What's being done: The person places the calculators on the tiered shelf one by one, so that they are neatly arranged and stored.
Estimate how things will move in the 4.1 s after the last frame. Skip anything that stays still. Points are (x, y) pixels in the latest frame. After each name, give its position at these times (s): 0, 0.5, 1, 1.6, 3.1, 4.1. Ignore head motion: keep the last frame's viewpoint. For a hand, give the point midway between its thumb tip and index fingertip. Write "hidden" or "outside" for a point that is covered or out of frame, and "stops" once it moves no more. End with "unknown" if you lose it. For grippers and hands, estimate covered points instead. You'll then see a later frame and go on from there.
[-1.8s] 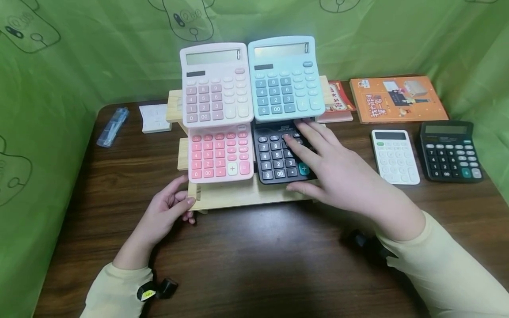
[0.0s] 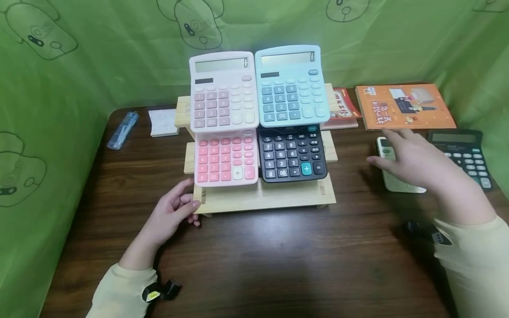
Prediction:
small white calculator: (398, 163) (401, 164) (398, 170) (370, 196) (312, 210) (289, 211)
right hand: (373, 140) (387, 148) (377, 154) (355, 190) (302, 223) (280, 219)

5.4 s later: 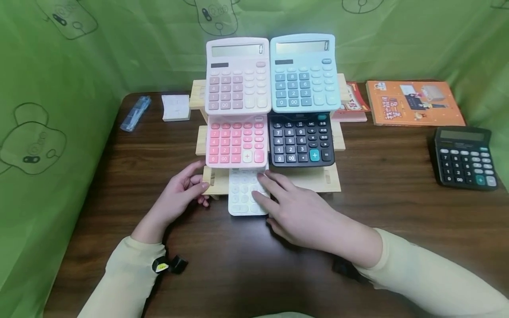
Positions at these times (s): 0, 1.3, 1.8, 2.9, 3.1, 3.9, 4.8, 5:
small white calculator: (248, 185) (234, 183) stops
black calculator with gray and teal keys: (465, 158) (465, 158) (465, 158) (465, 158) (465, 153) (453, 155) (377, 177) (366, 188)
right hand: (259, 208) (248, 208) (291, 218) (433, 140) (439, 145) (449, 151) (372, 189) (364, 202)

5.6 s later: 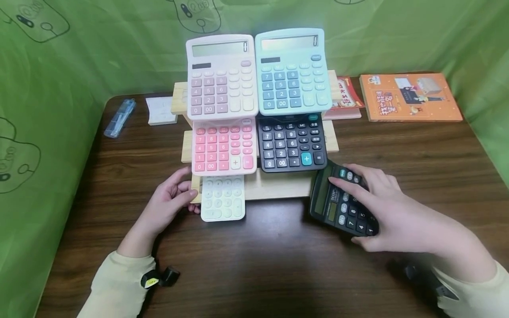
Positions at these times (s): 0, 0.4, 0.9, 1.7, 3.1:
black calculator with gray and teal keys: (344, 200) (326, 202) (314, 200) (295, 198) (292, 193)
right hand: (346, 213) (328, 214) (314, 212) (313, 212) (299, 213)

